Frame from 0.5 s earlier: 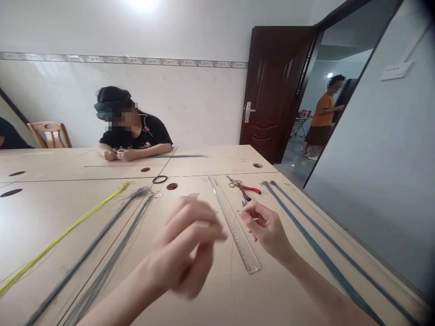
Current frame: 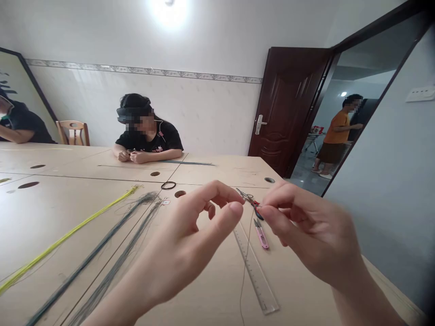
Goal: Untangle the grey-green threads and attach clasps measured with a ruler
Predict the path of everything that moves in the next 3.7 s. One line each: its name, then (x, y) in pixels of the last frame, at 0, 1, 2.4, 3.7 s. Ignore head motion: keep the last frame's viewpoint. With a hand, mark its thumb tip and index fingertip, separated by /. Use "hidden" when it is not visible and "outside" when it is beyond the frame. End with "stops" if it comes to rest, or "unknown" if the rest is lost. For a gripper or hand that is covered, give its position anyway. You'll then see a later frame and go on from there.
single grey-green thread with small clasp: (245, 264) (256, 283) (245, 295) outside
left hand: (239, 200)/(245, 215) (254, 232)/(261, 248) (250, 230)/(259, 246) (220, 208)/(229, 224)
right hand: (263, 209)/(264, 222) (268, 231)/(269, 237) (271, 233)/(264, 234) (238, 267)/(231, 264)

